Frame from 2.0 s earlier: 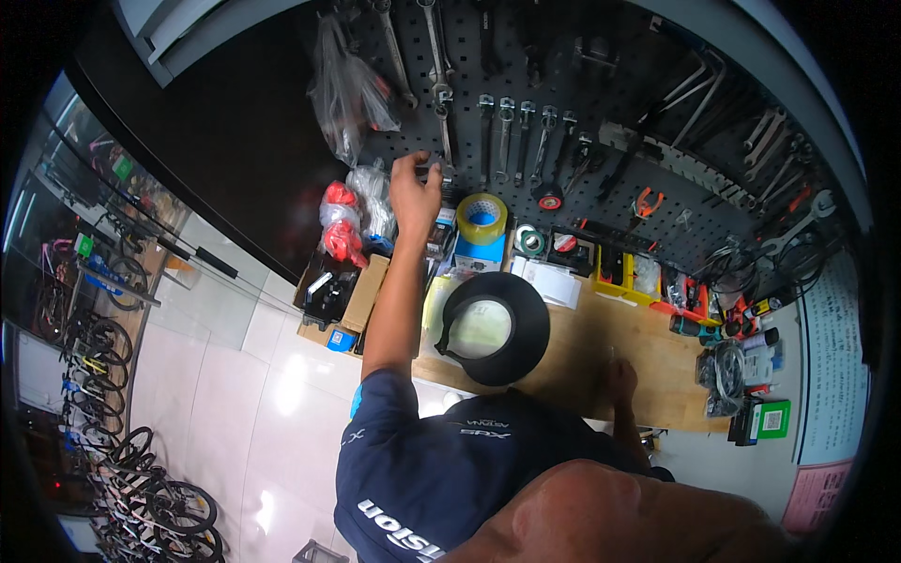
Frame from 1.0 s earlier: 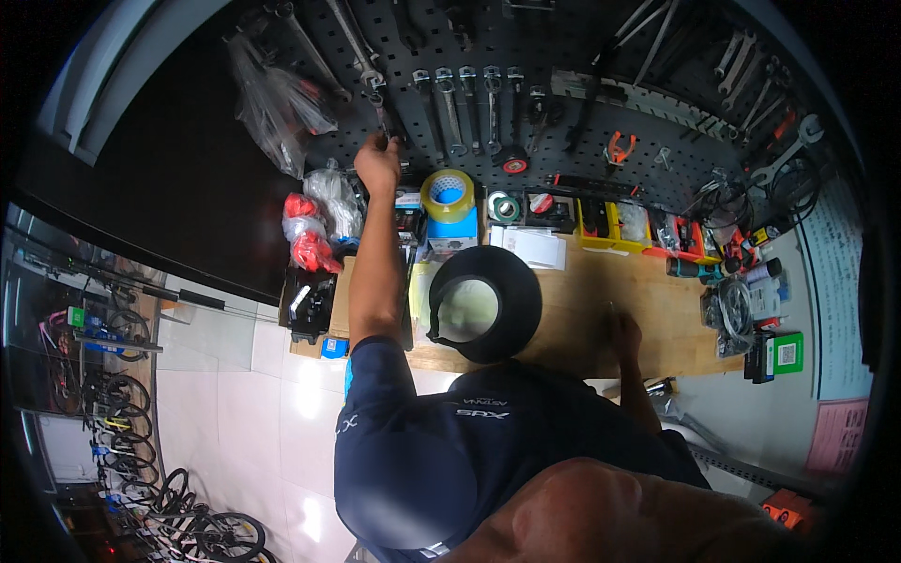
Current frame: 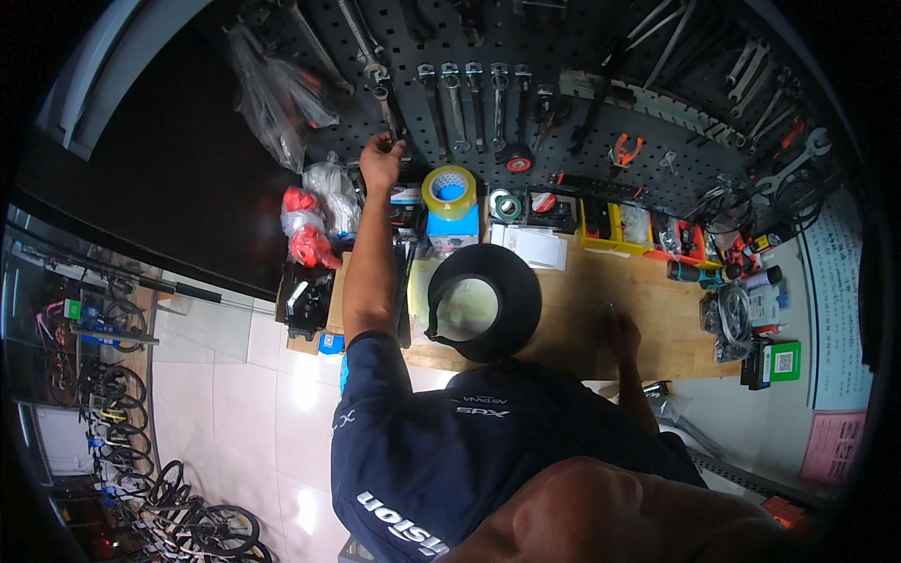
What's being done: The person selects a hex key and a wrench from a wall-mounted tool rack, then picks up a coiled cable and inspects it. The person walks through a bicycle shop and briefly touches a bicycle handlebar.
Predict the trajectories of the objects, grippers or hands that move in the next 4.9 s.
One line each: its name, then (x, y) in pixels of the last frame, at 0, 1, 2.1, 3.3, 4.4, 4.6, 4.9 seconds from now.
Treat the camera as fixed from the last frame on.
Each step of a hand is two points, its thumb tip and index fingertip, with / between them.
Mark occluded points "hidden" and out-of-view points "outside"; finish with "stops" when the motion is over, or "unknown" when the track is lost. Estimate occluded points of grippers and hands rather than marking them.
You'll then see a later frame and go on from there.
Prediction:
black sun visor: (484, 303) (484, 303) (484, 303) (479, 302) (523, 322) (513, 328) (513, 328)
left hand: (402, 143)/(389, 136) (408, 160)/(382, 150) (430, 187)/(423, 180) (461, 306)/(452, 293) (502, 327)/(501, 308) (466, 258)/(467, 252) (464, 255)/(461, 252)

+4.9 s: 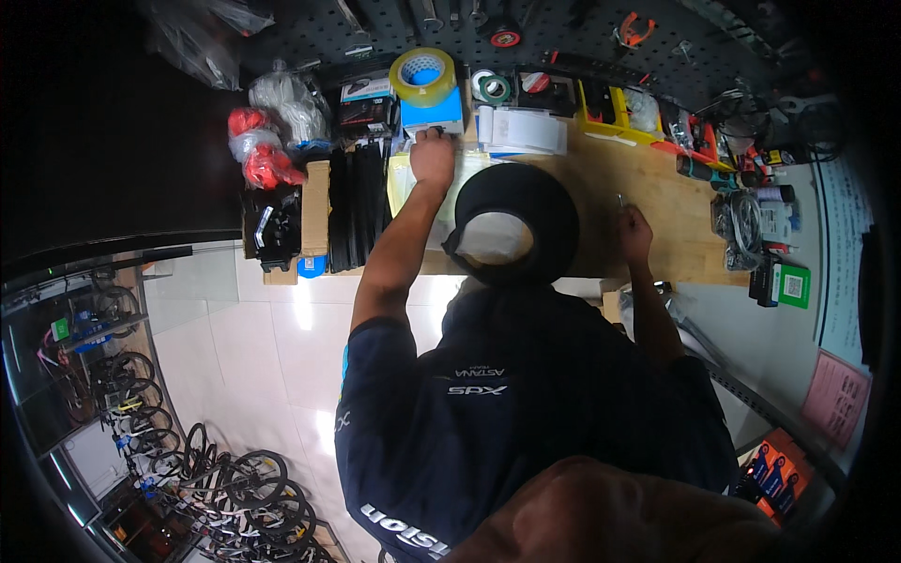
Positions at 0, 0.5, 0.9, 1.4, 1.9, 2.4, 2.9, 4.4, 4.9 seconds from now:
silver hex key: (621, 203) (620, 201) (621, 200) hidden hidden hidden (451, 316) (587, 244) (589, 234)
red and white pen: hidden (456, 179) (423, 165) (351, 245) (381, 463) (342, 540) (317, 528) hidden hidden
left hand: (447, 145)/(443, 143) (426, 169)/(426, 158) (422, 182)/(420, 174) (374, 262)/(378, 244) (393, 455)/(387, 446) (345, 535)/(341, 530) (318, 527)/(315, 522) (436, 342)/(441, 333) (430, 363)/(430, 357)
right hand: (622, 213)/(621, 214) (620, 210)/(620, 212) (615, 207)/(616, 207) (549, 199)/(543, 200) (544, 156)/(543, 146) (396, 300)/(396, 303) (452, 324)/(453, 325) (584, 250)/(583, 253) (582, 239)/(585, 249)

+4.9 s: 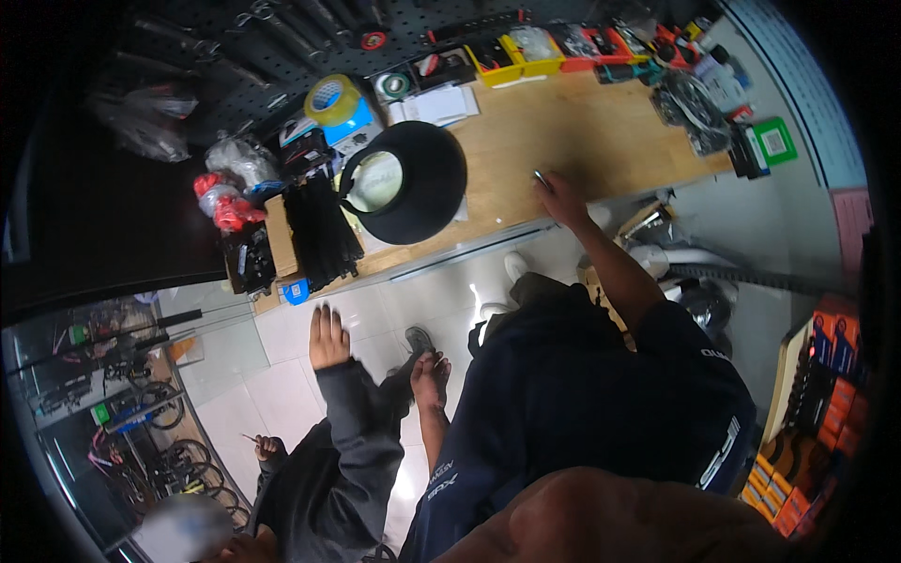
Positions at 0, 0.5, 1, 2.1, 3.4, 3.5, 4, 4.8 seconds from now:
silver hex key: (539, 177) (534, 182) (569, 151) (564, 118) (549, 134) (537, 138) (548, 145) (552, 150)
translucent document pouch: (383, 194) (383, 194) (383, 194) (383, 194) (383, 194) (383, 194) (394, 202) (402, 196)
left hand: (435, 356)/(434, 352) (435, 344)/(443, 340) (474, 281)/(469, 279) (492, 221)/(490, 223) (482, 218)/(481, 221) (472, 211)/(466, 211) (475, 210)/(455, 198) (485, 208)/(465, 198)
right hand: (534, 184)/(543, 194) (528, 188)/(532, 196) (568, 159)/(571, 157) (564, 126)/(563, 121) (553, 146)/(552, 139) (551, 153)/(550, 146) (559, 150)/(559, 146) (561, 151)/(558, 147)

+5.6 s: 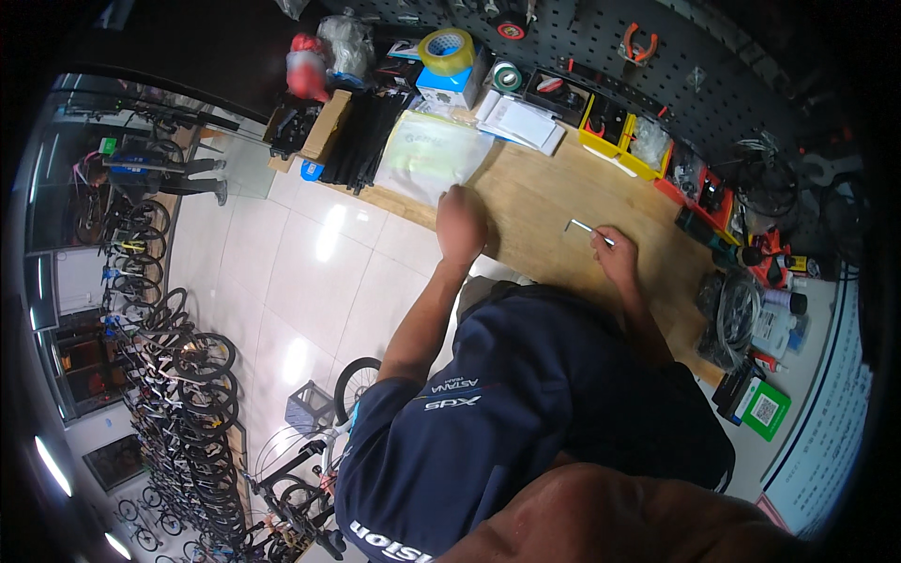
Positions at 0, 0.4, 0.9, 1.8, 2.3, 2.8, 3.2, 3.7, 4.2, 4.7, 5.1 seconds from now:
translucent document pouch: (434, 160) (428, 150) (478, 158) stops
left hand: (477, 217)/(466, 189) (482, 200)/(467, 170) (478, 206)/(468, 192) (472, 216)/(461, 215) (473, 216)/(461, 216) (475, 214)/(461, 214) (582, 7)/outside unknown
right hand: (593, 235)/(593, 234) (595, 232)/(594, 233) (597, 231)/(592, 240) (582, 236)/(572, 243) (576, 239)/(566, 244) (572, 244)/(565, 247) (584, 244)/(581, 245) stops

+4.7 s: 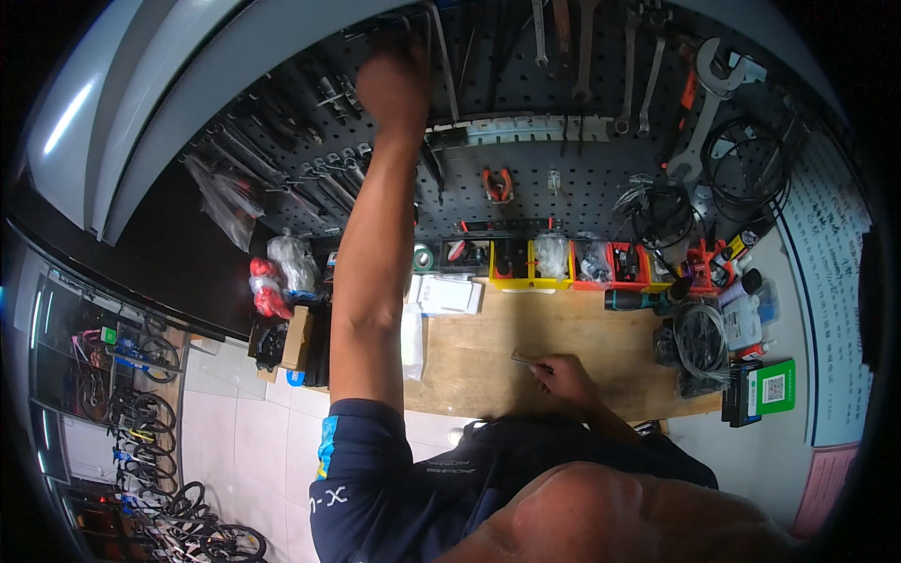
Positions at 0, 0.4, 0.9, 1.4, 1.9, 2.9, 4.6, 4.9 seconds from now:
black pedal wrench: (432, 163) (432, 163) (432, 163) (432, 163) (432, 163) (433, 165) (491, 323) (510, 318)
left hand: (418, 36)/(409, 45) (434, 52)/(421, 57) (436, 47)/(425, 53) (453, 41)/(441, 46) (462, 41)/(451, 43) (438, 170)/(421, 169) (476, 326)/(487, 307) (444, 324)/(452, 306)
right hand: (537, 370)/(536, 372) (537, 369)/(536, 371) (537, 371)/(535, 371) (536, 370)/(535, 368) (537, 370)/(535, 369) (538, 369)/(537, 370) (564, 325)/(550, 325) (590, 313)/(570, 315)

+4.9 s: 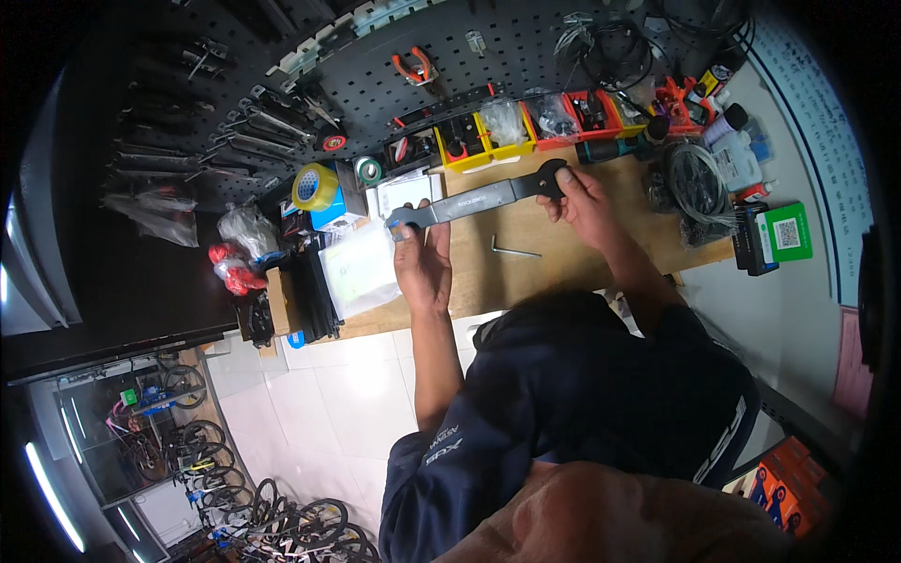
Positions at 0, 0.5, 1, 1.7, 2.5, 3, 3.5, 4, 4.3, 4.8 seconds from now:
black pedal wrench: (476, 200) (481, 198) (487, 196) (488, 196) (498, 222) (442, 241) (446, 241) (446, 259) (443, 264) (446, 257)
left hand: (404, 229)/(408, 207) (425, 231)/(411, 204) (424, 232)/(412, 206) (426, 231)/(410, 204) (419, 220)/(447, 202) (419, 211)/(448, 231) (439, 210)/(459, 242) (446, 247)/(468, 244) (435, 253)/(462, 226) (415, 236)/(453, 204)
right hand: (563, 171)/(541, 177) (567, 172)/(554, 171) (558, 189)/(551, 180) (558, 195)/(544, 161) (544, 226)/(527, 199) (545, 239)/(537, 220) (550, 225)/(548, 224) stops

